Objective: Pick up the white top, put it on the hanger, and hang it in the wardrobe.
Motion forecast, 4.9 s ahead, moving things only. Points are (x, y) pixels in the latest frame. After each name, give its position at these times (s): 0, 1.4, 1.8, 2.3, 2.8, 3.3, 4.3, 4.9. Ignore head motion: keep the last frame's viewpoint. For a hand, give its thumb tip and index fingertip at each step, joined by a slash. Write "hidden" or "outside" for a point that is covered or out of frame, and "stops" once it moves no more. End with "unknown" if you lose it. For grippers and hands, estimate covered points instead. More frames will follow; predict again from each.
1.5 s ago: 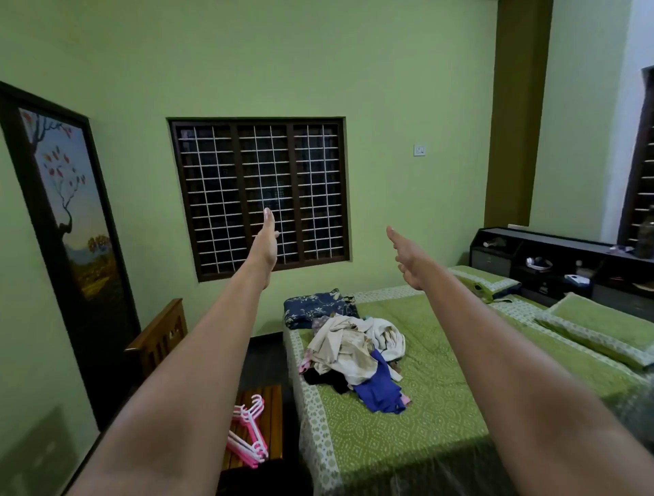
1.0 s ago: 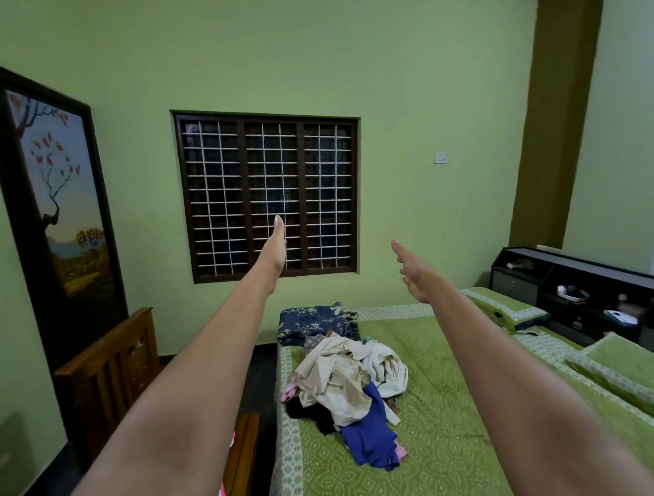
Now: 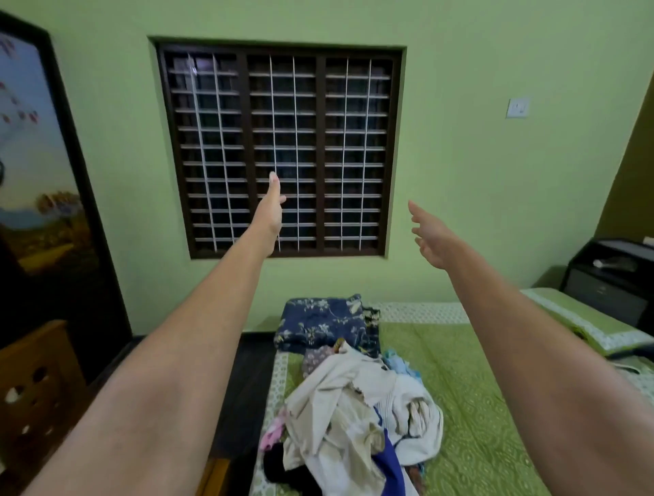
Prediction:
white ribbed short-sleeve top: (337, 384) (347, 391) (342, 374) (392, 396) (395, 371) (403, 423) outside (372, 483)
left hand: (277, 180)/(281, 197) (340, 403)/(338, 403) (344, 328)/(339, 305) (396, 297)/(397, 301) (443, 291)/(436, 296) (396, 348)/(392, 360) (361, 358)/(351, 352) (254, 391)/(227, 389)
right hand: (406, 207)/(409, 221) (374, 376)/(379, 379) (370, 317)/(367, 312) (428, 271)/(430, 269) (445, 302)/(444, 302) (529, 343)/(518, 341) (433, 367)/(432, 368) (327, 367)/(330, 369)

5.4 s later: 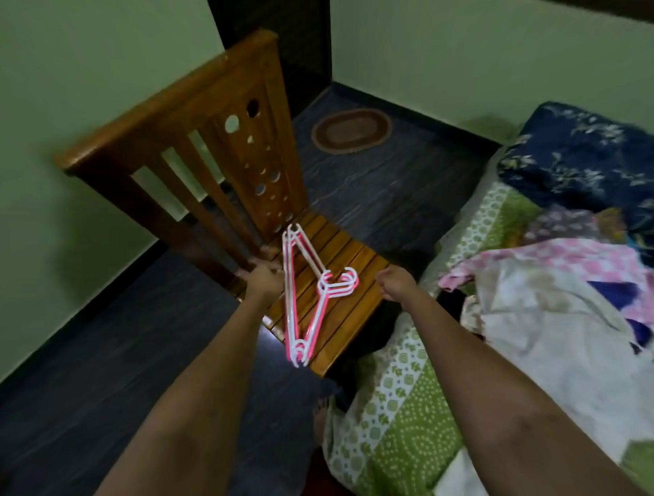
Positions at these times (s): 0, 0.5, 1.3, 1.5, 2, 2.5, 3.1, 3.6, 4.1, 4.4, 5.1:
white ribbed short-sleeve top: (562, 373) (562, 373) (562, 373) (562, 373) (530, 434) (557, 457) (581, 439) outside outside outside outside
white plastic hanger: (312, 291) (309, 289) (480, 303) (613, 356) outside outside outside outside hidden hidden hidden
left hand: (282, 274)/(279, 276) (291, 283)/(284, 273) (454, 316)/(452, 306) (573, 361)/(562, 345) (602, 352)/(585, 338) outside outside outside unknown
right hand: (379, 283)/(373, 288) (353, 279)/(363, 279) (501, 293)/(497, 300) (642, 355)/(642, 371) outside outside outside outside unknown

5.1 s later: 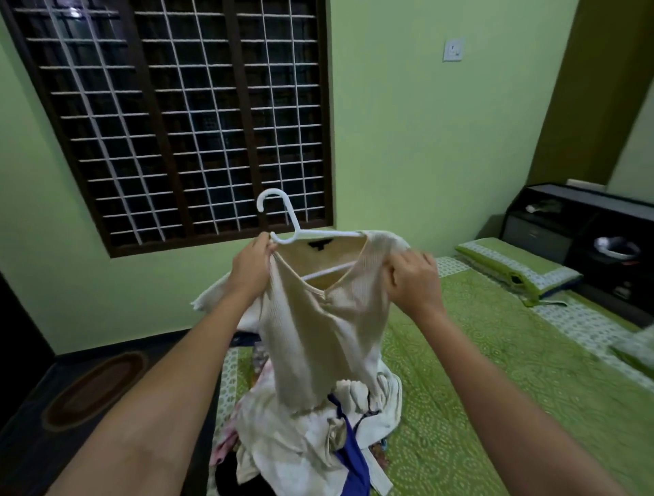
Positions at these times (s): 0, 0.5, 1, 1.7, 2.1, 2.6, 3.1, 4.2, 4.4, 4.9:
white ribbed short-sleeve top: (325, 327) (399, 364) outside outside outside hidden hidden hidden hidden hidden
white plastic hanger: (301, 248) (416, 269) outside outside hidden hidden hidden hidden hidden hidden
left hand: (272, 243)/(273, 249) (383, 251)/(393, 242) (623, 293)/(614, 281) outside unknown
right hand: (388, 264)/(388, 268) (488, 280)/(488, 289) outside unknown

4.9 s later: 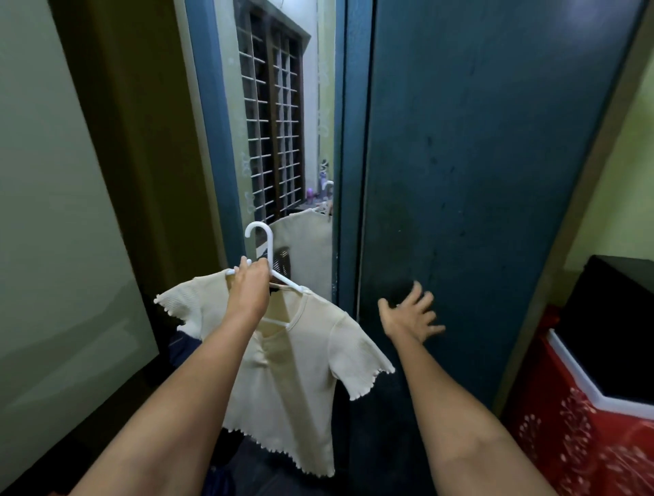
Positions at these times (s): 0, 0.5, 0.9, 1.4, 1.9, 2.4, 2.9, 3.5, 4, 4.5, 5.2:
white ribbed short-sleeve top: (284, 373) (294, 403) (341, 461) (433, 431) (470, 302) (457, 268) (310, 289) (248, 312) (386, 220) (487, 111) (510, 73)
white plastic hanger: (272, 284) (290, 285) (359, 297) (456, 267) (481, 179) (456, 173) (296, 176) (243, 167) (407, 26) outside outside
blue metal wardrobe door: (470, 235) (505, 250) (631, 282) outside stops
mirrored wardrobe door: (281, 194) (281, 194) (281, 194) (281, 194) (280, 167) (272, 189) (176, 192) (104, 168) (116, 115) (116, 115) hidden
left hand: (256, 280)/(266, 273) (273, 269)/(287, 268) (345, 269)/(354, 266) (446, 244)/(445, 242) (397, 175)/(401, 158) (367, 202)/(351, 208) (146, 213)/(133, 140) (71, 193)/(11, 125) (308, 125)/(290, 53) (414, 40)/outside outside
right hand: (383, 296)/(417, 283) (428, 242)/(444, 175) (646, 299)/outside (544, 265)/(582, 246) (533, 189)/(536, 197) (485, 178)/(495, 188) (339, 173)/(350, 186) (299, 160)/(312, 174) (502, 11)/(510, 23) outside outside

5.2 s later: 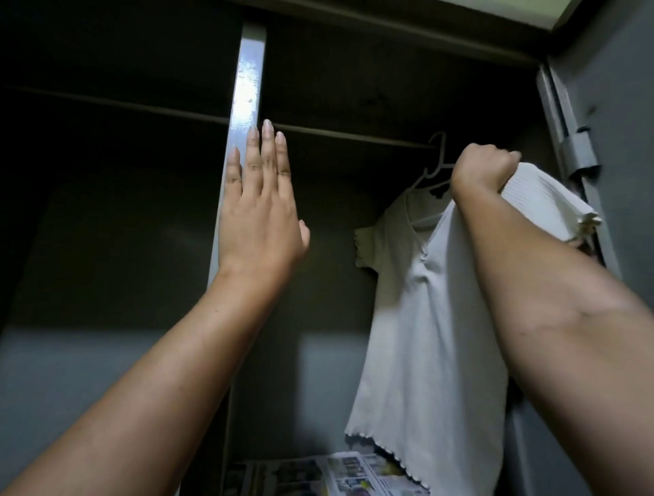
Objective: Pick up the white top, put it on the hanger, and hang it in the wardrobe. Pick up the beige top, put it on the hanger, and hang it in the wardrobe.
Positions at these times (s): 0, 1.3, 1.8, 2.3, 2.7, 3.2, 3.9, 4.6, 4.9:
white ribbed short-sleeve top: (434, 322) (496, 332) (496, 332) (496, 332) hidden hidden hidden hidden hidden
white plastic hanger: (437, 179) (476, 151) (476, 151) hidden hidden hidden hidden hidden hidden
left hand: (302, 208)/(275, 128) outside unknown
right hand: (480, 170)/(478, 172) outside unknown

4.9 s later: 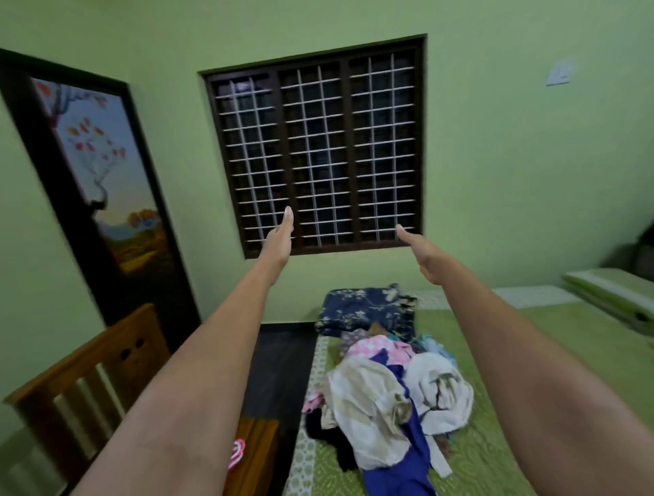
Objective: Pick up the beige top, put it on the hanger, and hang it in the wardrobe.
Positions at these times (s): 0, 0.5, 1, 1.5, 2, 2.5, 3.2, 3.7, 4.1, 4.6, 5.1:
beige striped long-sleeve top: (368, 409) (368, 409) (370, 408) (364, 427) (365, 409) (368, 374) (388, 443) (389, 470) stops
left hand: (290, 206)/(290, 219) (322, 250)/(320, 262) (361, 363)/(362, 371) (398, 420)/(387, 421) (366, 389)/(365, 392) (324, 303)/(321, 310) (326, 314)/(327, 315) (366, 334)/(359, 330) (266, 395)/(262, 400) (174, 472)/(171, 475) (187, 479)/(182, 489)
right hand: (394, 225)/(403, 236) (402, 268)/(411, 278) (400, 378)/(401, 383) (398, 407)/(402, 406) (389, 368)/(395, 376) (412, 307)/(408, 305) (442, 324)/(445, 332) (411, 337)/(421, 337) (321, 376)/(328, 381) (239, 432)/(239, 438) (236, 444)/(244, 445)

